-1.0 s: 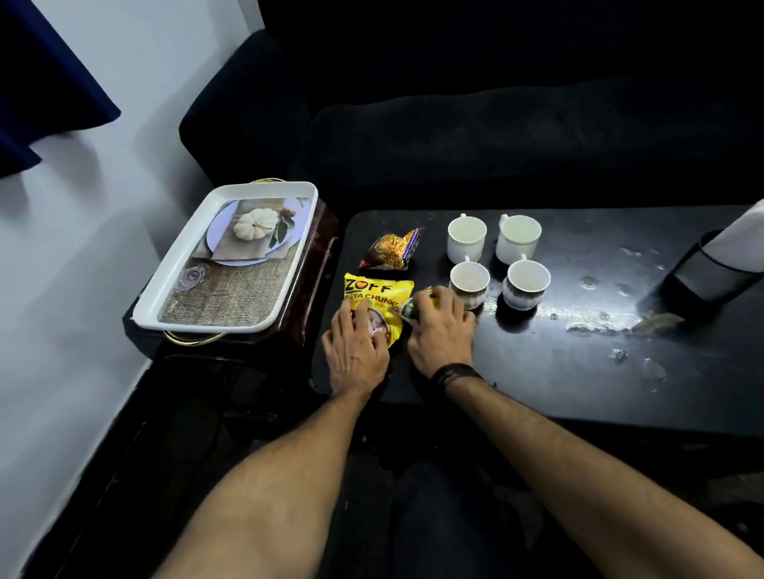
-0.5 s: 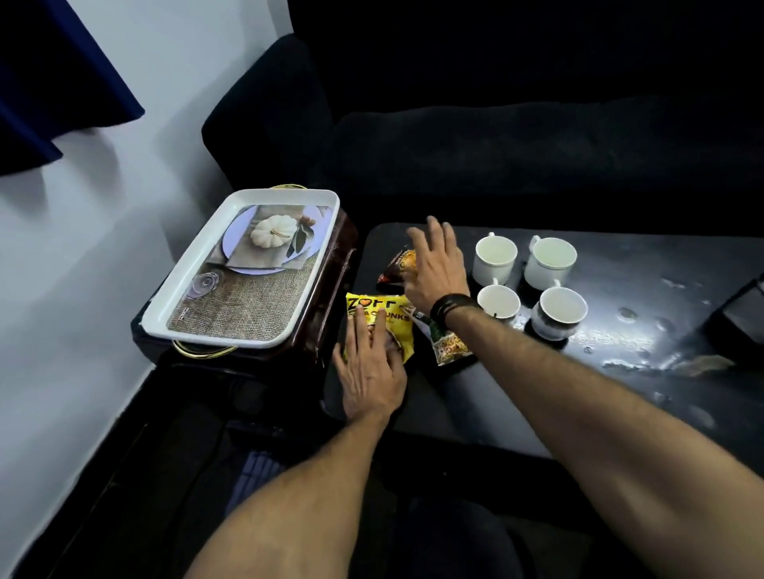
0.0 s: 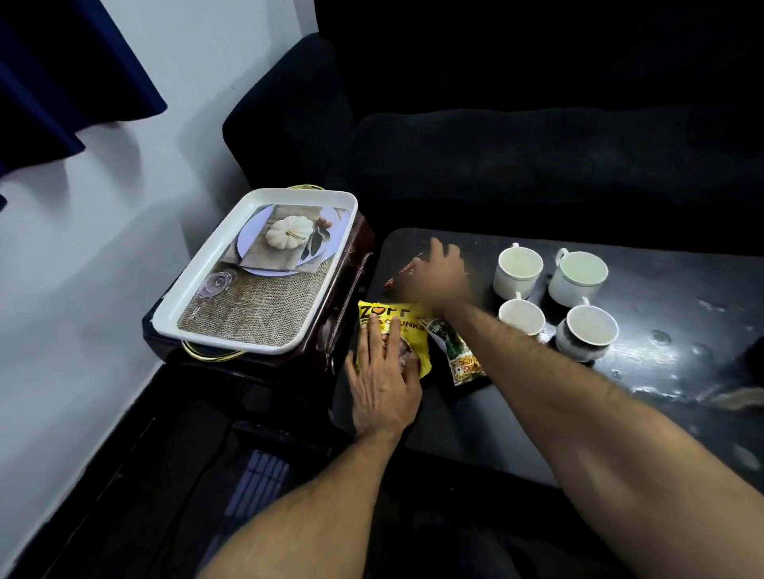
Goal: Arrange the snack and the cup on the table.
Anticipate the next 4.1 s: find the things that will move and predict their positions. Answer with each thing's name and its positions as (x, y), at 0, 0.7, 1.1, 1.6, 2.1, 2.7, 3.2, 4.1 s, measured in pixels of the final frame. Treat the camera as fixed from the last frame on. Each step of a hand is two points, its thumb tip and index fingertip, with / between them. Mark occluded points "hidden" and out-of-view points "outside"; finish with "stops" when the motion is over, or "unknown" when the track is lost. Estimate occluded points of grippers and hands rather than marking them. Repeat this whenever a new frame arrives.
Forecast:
red and black snack mixture packet: (408, 276) (415, 261) (410, 260) (412, 267) stops
green snack packet: (457, 352) (457, 352) (457, 352) (453, 353) (450, 267) (466, 276) (473, 272) (473, 272)
yellow Zoff soya chunks packet: (394, 337) (395, 336) (394, 337) (395, 335) (390, 336) (389, 336) (401, 329) (432, 340)
right hand: (417, 262)/(435, 245) (405, 262)/(422, 249) (391, 281)/(399, 251) (432, 339)/(452, 312) (442, 278)/(459, 257) (414, 278)/(447, 263) (403, 313)/(422, 273) (438, 364)/(445, 324)

